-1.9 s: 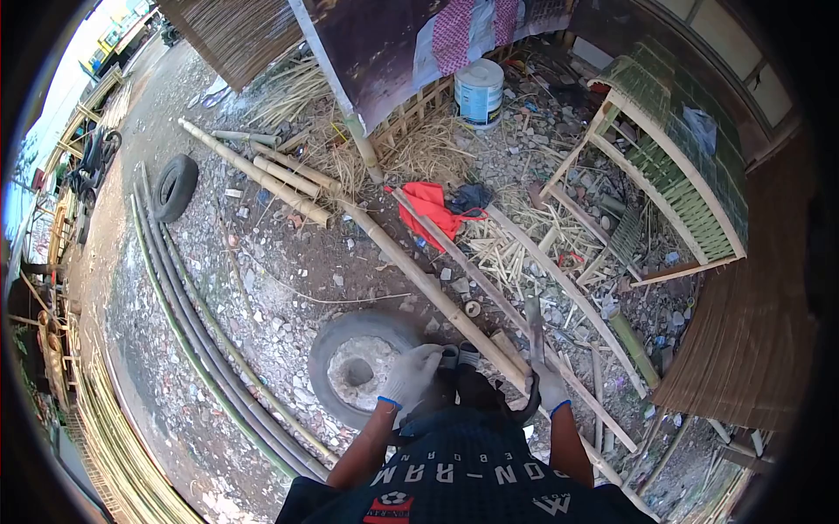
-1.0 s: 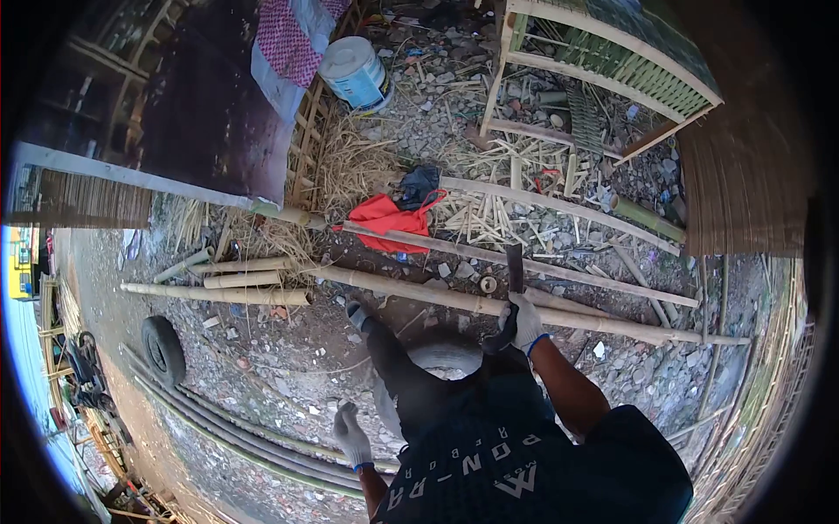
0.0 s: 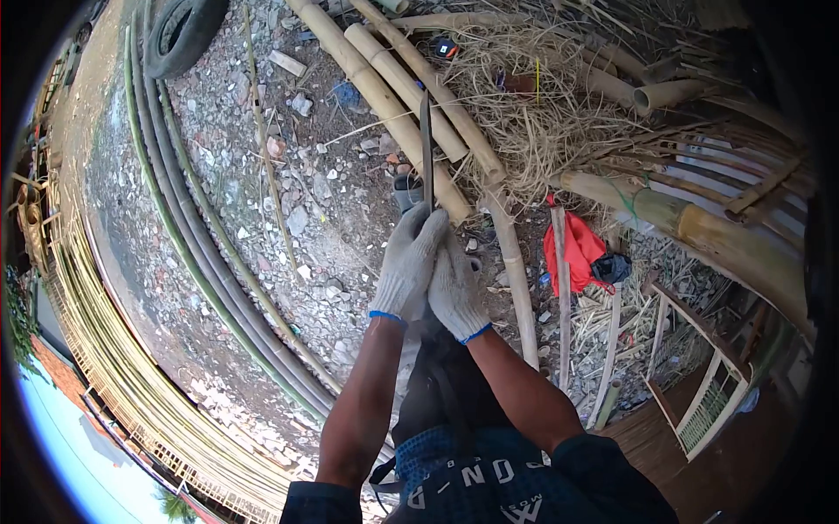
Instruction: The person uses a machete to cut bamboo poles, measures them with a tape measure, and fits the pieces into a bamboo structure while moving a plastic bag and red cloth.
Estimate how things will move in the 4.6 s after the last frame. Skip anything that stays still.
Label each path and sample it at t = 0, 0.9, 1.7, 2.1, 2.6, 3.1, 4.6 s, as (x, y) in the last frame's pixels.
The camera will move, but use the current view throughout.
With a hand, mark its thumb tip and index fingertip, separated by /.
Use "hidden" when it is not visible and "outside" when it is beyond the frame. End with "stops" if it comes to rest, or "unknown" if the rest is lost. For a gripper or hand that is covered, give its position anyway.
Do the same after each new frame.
machete with curved black handle: (427, 177) (361, 112) (427, 200) (514, 336) (592, 371) (635, 406) (656, 466)
orange and black tape measure: (446, 48) hidden (473, 256) (561, 420) (579, 441) (592, 486) (648, 485)
left hand: (437, 215)/(441, 214) (378, 120)/(383, 127) (428, 246)/(425, 243) (504, 355)/(481, 354) (586, 396)/(573, 395) (633, 417)/(618, 417) (656, 471)/(653, 464)
right hand: (431, 242)/(432, 220) (434, 58)/(449, 43) (439, 264)/(498, 230) (566, 428)/(564, 396) (578, 439)/(576, 423) (595, 488)/(592, 473) (650, 479)/(643, 482)

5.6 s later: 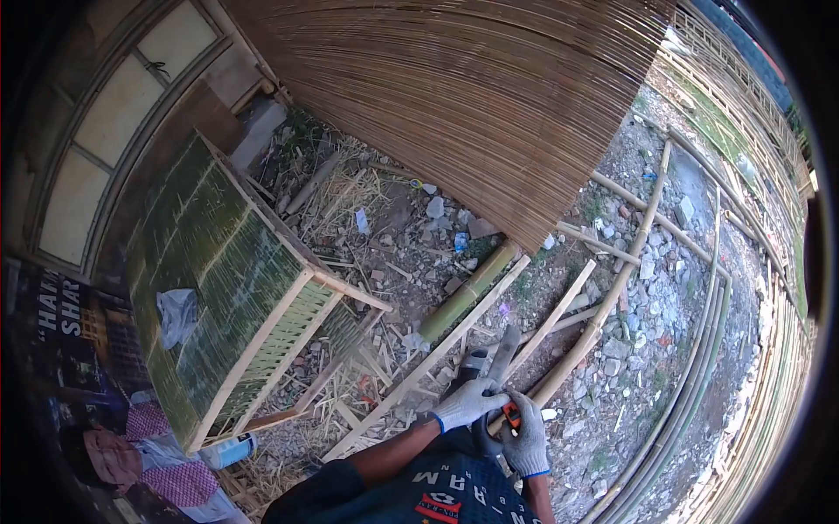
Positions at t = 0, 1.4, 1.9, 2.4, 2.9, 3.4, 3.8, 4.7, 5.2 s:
machete with curved black handle: (499, 367) (557, 317) (686, 311) (682, 302) (741, 265) (749, 286) (757, 303) (729, 324) (713, 370)
orange and black tape measure: (510, 414) (597, 412) (675, 420) (695, 393) (742, 342) (746, 319) (747, 315) (731, 343) (724, 366)
left hand: (507, 399)/(499, 397) (574, 338)/(566, 341) (674, 337)/(671, 330) (677, 317)/(671, 313) (735, 283)/(731, 281) (746, 301)/(740, 301) (755, 307)/(748, 310) (729, 325)/(722, 329) (715, 361)/(708, 359)
right hand: (507, 424)/(516, 396) (595, 416)/(587, 415) (678, 409)/(672, 414) (698, 385)/(693, 387) (743, 330)/(740, 333) (744, 308)/(743, 311) (745, 310)/(743, 314) (727, 339)/(723, 343) (711, 359)/(707, 363)

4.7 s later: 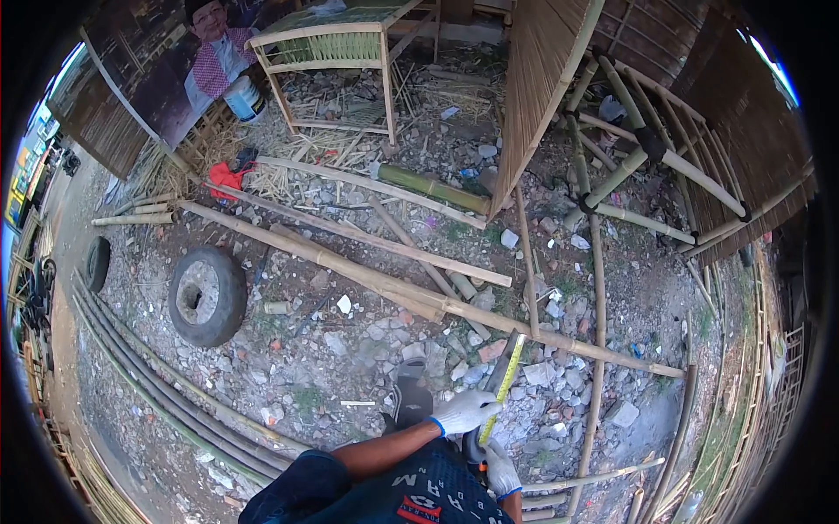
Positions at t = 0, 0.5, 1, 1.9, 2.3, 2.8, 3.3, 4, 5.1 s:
machete with curved black handle: (498, 373) (403, 282) (379, 264) (346, 265) (345, 201) (306, 102) (323, 15) (330, 6) hidden
orange and black tape measure: (477, 449) (429, 404) (433, 387) (459, 360) (419, 302) (306, 179) (334, 47) (337, 42) (284, 261)
left hand: (501, 406)/(492, 406) (426, 333)/(428, 329) (396, 319)/(400, 313) (370, 305)/(368, 301) (363, 245)/(361, 242) (311, 139)/(315, 140) (276, 91)/(280, 89) (273, 142)/(277, 147) (286, 248)/(292, 246)
right hand: (483, 446)/(476, 445) (438, 392)/(432, 392) (436, 367)/(430, 369) (456, 338)/(449, 346) (409, 290)/(404, 291) (292, 181)/(308, 178) (323, 51)/(333, 49) (327, 45)/(335, 40) (266, 258)/(289, 256)

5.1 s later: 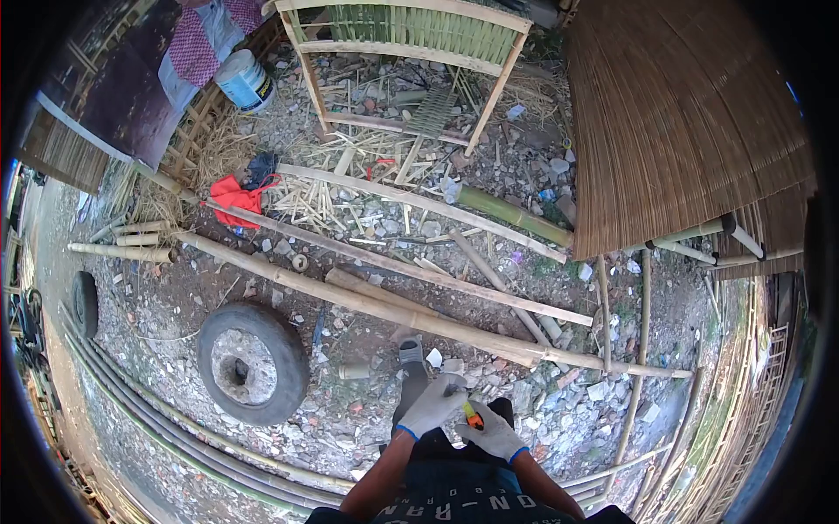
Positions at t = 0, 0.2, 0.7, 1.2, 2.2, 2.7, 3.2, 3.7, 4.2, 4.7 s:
orange and black tape measure: (473, 418) (490, 435) (509, 471) (510, 484) (561, 498) (630, 465) (677, 422) (706, 386) (708, 315) (723, 235)
left hand: (462, 395)/(460, 384) (467, 379)/(465, 370) (516, 443)/(513, 443) (519, 439)/(514, 441) (589, 467)/(580, 465) (634, 450)/(627, 454) (677, 410)/(675, 413) (711, 373)/(710, 375) (709, 301)/(710, 304) (722, 222)/(720, 223)
right hand: (458, 428)/(469, 404) (482, 435)/(480, 427) (509, 459)/(502, 463) (509, 472)/(505, 475) (569, 490)/(564, 482) (647, 461)/(642, 454) (689, 428)/(685, 419) (709, 404)/(705, 399) (730, 320)/(725, 316) (745, 220)/(746, 214)

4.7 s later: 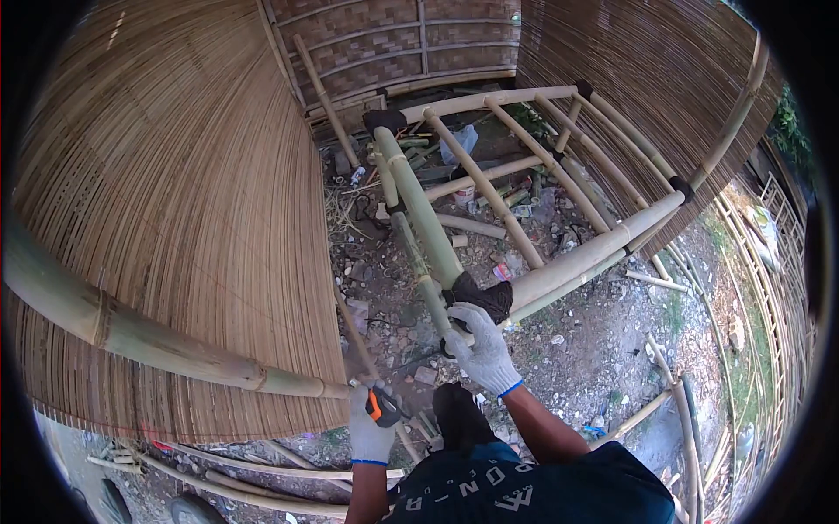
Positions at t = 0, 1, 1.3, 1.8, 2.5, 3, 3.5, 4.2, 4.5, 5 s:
orange and black tape measure: (380, 407) (324, 194) (345, 135) (356, 117) hidden hidden hidden (347, 126) (353, 110) (384, 182)
left hand: (363, 390)/(372, 387) (318, 184)/(324, 184) (345, 129)/(350, 132) (362, 112)/(366, 117) (363, 119)/(368, 124) (364, 119)/(367, 123) (350, 132)/(352, 138) (354, 119)/(356, 126) (361, 104)/(364, 109) (391, 179)/(396, 188)
right hand: (451, 333)/(458, 310) (372, 154)/(387, 135) (361, 120)/(370, 105) (365, 111)/(368, 107) (365, 107)/(369, 103) (368, 110)/(370, 104) (371, 108)/(374, 103) (367, 102)/(371, 97) (360, 112)/(369, 103) (377, 171)/(410, 184)

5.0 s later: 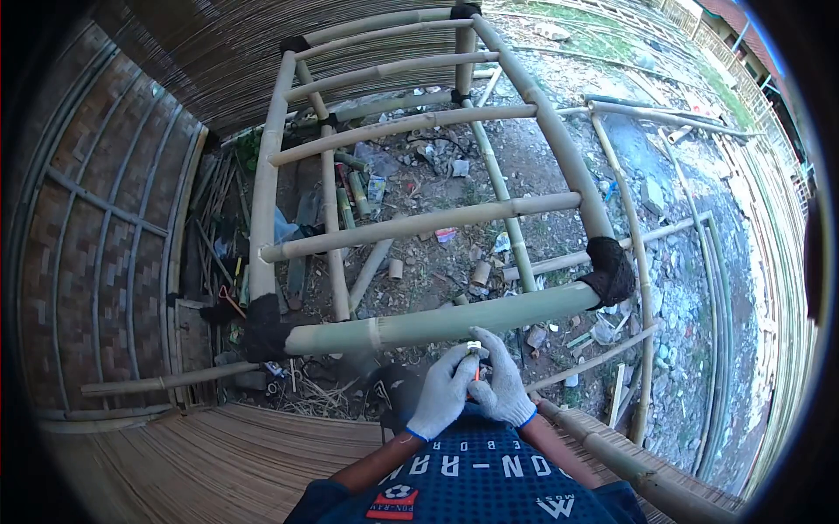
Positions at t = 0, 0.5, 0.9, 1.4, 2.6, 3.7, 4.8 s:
orange and black tape measure: (476, 372) (618, 334) (687, 368) (679, 422) (719, 462) (707, 514) hidden
left hand: (473, 360)/(481, 354) (617, 314)/(614, 301) (688, 290)/(691, 287) (727, 351)/(726, 354) (745, 445)/(740, 448) (708, 514)/(702, 516) unknown
right hand: (464, 383)/(478, 331) (625, 332)/(612, 317) (693, 367)/(687, 365) (685, 426)/(680, 420) (726, 459)/(716, 462) (711, 511)/(702, 519) (710, 518)/(700, 521)

